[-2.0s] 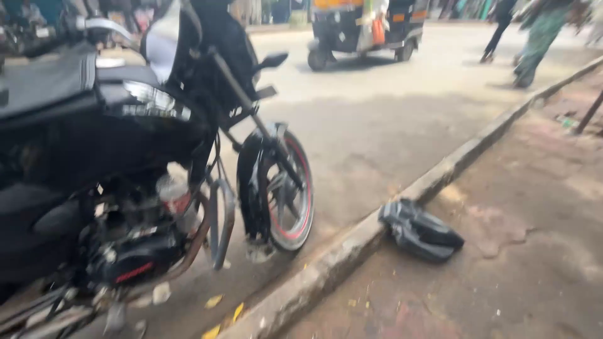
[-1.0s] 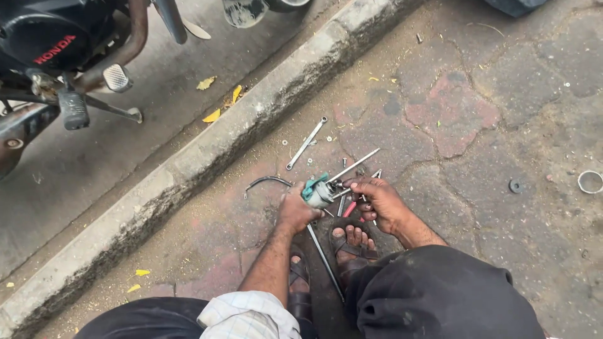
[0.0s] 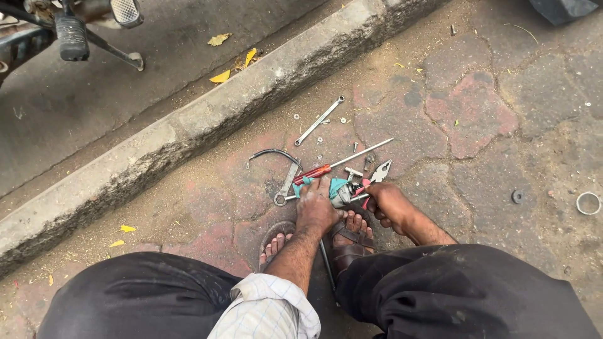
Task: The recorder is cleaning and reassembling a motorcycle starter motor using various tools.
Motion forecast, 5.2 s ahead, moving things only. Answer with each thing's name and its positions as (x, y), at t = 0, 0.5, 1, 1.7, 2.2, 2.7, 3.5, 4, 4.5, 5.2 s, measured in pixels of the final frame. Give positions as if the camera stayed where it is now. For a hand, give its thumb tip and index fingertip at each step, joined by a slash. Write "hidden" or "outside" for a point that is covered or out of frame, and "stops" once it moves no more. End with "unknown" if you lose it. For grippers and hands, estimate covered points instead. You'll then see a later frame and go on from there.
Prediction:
grey metal starter motor: (342, 196) (341, 194) (346, 199) (361, 171) hidden hidden outside outside outside (253, 333)
teal cloth rag: (330, 186) (333, 185) (341, 187) (352, 156) hidden hidden outside outside outside (233, 278)
L-shaped socket wrench: (361, 197) (371, 194) (366, 200) (416, 161) hidden hidden outside outside outside hidden
left hand: (341, 216)/(327, 175) (336, 212)/(327, 176) (339, 224)/(329, 198) (361, 200)/(355, 171) unknown
right hand: (370, 189)/(367, 199) (366, 198)/(367, 193) (363, 198)/(368, 196) (403, 165)/(406, 168) unknown

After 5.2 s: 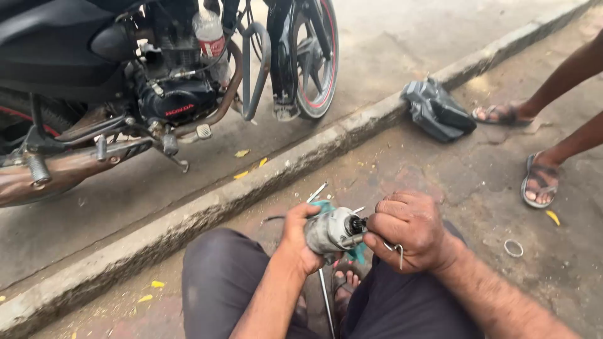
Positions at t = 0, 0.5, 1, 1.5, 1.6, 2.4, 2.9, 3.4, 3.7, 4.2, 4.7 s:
grey metal starter motor: (332, 232) (345, 224) (356, 230) (352, 230) (353, 230) (345, 251) (349, 268) (360, 268) (362, 269) (365, 265) (372, 257)
teal cloth rag: (325, 207) (303, 195) (311, 211) (308, 213) (309, 213) (321, 210) (338, 218) (344, 220) (348, 221) (344, 215) (341, 219)
L-shaped socket wrench: (363, 237) (400, 210) (399, 212) (396, 213) (397, 212) (394, 229) (401, 266) (429, 263) (431, 260) (435, 253) (418, 234)
left hand: (314, 209)/(334, 213) (304, 214)/(309, 191) (323, 229)/(313, 206) (317, 230)/(319, 211) (316, 232)/(318, 211) (314, 218)/(326, 218) (331, 224)/(342, 223) (337, 227)/(354, 229) (339, 228)/(356, 229) (337, 224)/(355, 225) (341, 232)/(353, 230)
right hand: (371, 223)/(383, 225) (420, 203)/(411, 226) (414, 200)/(409, 222) (413, 201)/(403, 220) (415, 201)/(404, 218) (400, 231)/(406, 223) (420, 268)/(420, 251) (448, 250)/(424, 240) (440, 238)/(417, 226) (432, 198)/(428, 178) (420, 204)/(418, 201)

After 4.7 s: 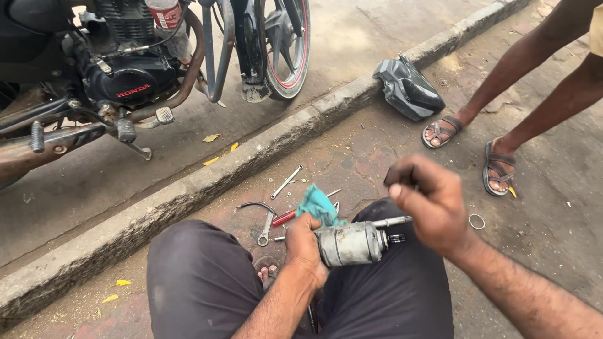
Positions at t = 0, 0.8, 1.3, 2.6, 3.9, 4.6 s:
grey metal starter motor: (351, 244) (347, 251) (336, 246) (336, 240) (343, 255) (334, 249)
teal cloth rag: (318, 206) (322, 242) (312, 215) (291, 215) (308, 218) (299, 223)
L-shaped socket wrench: (398, 220) (394, 207) (405, 206) (389, 176) (407, 224) (398, 204)
left hand: (319, 219)/(331, 217) (313, 236)/(334, 235) (299, 217)/(327, 218) (285, 229)/(295, 212) (303, 226)/(319, 221) (289, 229)/(308, 221)
right hand: (400, 190)/(398, 187) (430, 244)/(422, 217) (438, 216)/(436, 198) (427, 203)/(421, 190) (409, 187)/(392, 175) (439, 259)/(439, 232)

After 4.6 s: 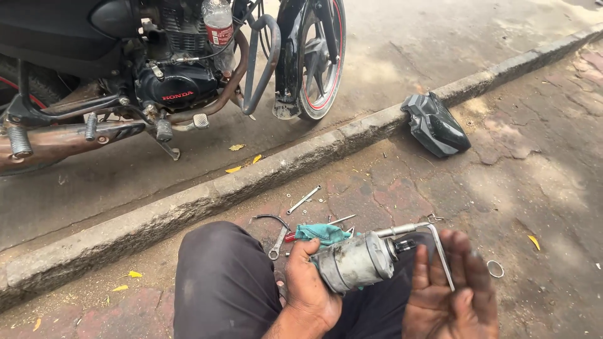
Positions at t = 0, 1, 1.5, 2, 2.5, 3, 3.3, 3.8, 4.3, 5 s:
grey metal starter motor: (354, 264) (361, 272) (380, 288) (379, 290) (387, 290) (388, 289) (389, 294) (378, 290) (369, 285) (341, 273)
teal cloth rag: (321, 234) (331, 234) (339, 261) (332, 270) (347, 261) (350, 261) (352, 260) (344, 257) (338, 258) (320, 255)
L-shaped socket wrench: (426, 226) (428, 265) (450, 256) (451, 265) (462, 286) (461, 288) (463, 287) (444, 259) (433, 247) (406, 273)
left hand: (311, 238)/(331, 232) (321, 248)/(337, 237) (339, 287)/(346, 268) (345, 312)/(349, 267) (344, 303)/(362, 266) (351, 301)/(371, 265) (346, 300)/(359, 273) (340, 286)/(353, 258) (332, 284)/(347, 257) (304, 234)/(320, 235)
right hand: (465, 285)/(467, 258) (439, 203)/(425, 190) (443, 220)/(430, 222) (463, 238)/(447, 226) (456, 242)/(440, 242) (464, 248)/(450, 248) (471, 259)/(461, 256) (452, 268)/(459, 258) (481, 301)/(464, 284) (426, 228)/(408, 220)

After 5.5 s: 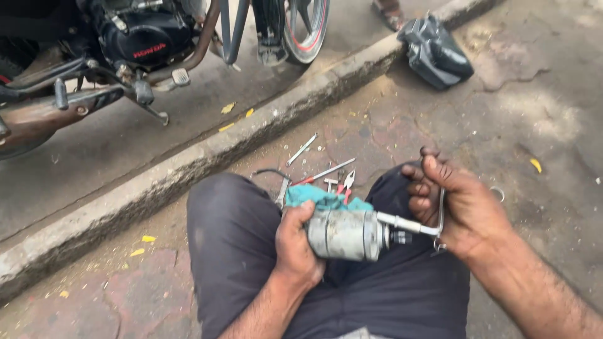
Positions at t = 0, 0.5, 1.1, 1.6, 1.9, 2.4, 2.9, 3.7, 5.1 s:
grey metal starter motor: (345, 235) (349, 239) (351, 239) (334, 214) (325, 193) (321, 174) (322, 175) (314, 155) (313, 142)
teal cloth rag: (322, 200) (321, 198) (333, 208) (316, 193) (299, 168) (291, 141) (289, 143) (289, 120) (284, 102)
L-shaped socket wrench: (429, 230) (420, 222) (463, 189) (468, 200) (483, 206) (401, 189) (394, 187) (393, 202) (370, 161)
left hand: (308, 207)/(326, 196) (314, 211)/(328, 186) (319, 207)/(342, 206) (300, 189)/(326, 186) (287, 167)/(312, 164) (284, 142)/(302, 137) (283, 146)/(300, 142) (280, 119)/(296, 117) (279, 110)/(292, 102)
right hand: (427, 162)/(424, 157) (407, 146)/(406, 135) (470, 187)/(494, 140) (454, 209)/(466, 197) (473, 218)/(473, 208) (435, 182)/(396, 213) (420, 164)/(400, 205) (397, 205)/(417, 202) (382, 147)/(388, 174)

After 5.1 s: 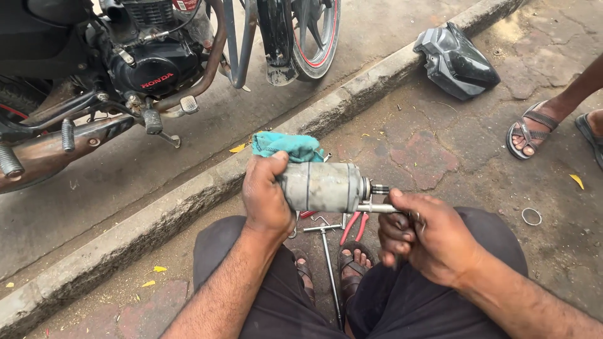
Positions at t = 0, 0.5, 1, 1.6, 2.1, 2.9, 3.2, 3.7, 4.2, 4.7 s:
grey metal starter motor: (320, 187) (348, 170) (349, 225) (342, 214) (341, 209) (339, 201) (343, 204) (347, 201) (342, 205) (342, 208)
teal cloth rag: (287, 146) (351, 197) (354, 242) (351, 232) (350, 229) (350, 221) (351, 219) (350, 200) (346, 206) (349, 223)
L-shaped socket wrench: (386, 208) (395, 172) (360, 205) hidden hidden (340, 185) (336, 187) (334, 194) (338, 213) (346, 195)
left hand: (282, 155)/(296, 144) (322, 147)/(346, 160) (334, 212)/(346, 220) (355, 221)/(345, 197) (343, 205)/(339, 196) (345, 200)/(328, 187) (343, 201)/(333, 192) (347, 203)/(343, 198) (341, 201)/(333, 196) (340, 206)/(337, 199)
right hand: (399, 193)/(407, 224) (401, 185)/(410, 171) (358, 213)/(361, 205) (343, 203)/(346, 202) (335, 206)/(336, 201) (334, 184)/(339, 182) (330, 187)/(335, 181) (334, 226)/(327, 226) (342, 235)/(335, 224) (355, 196)/(349, 190)

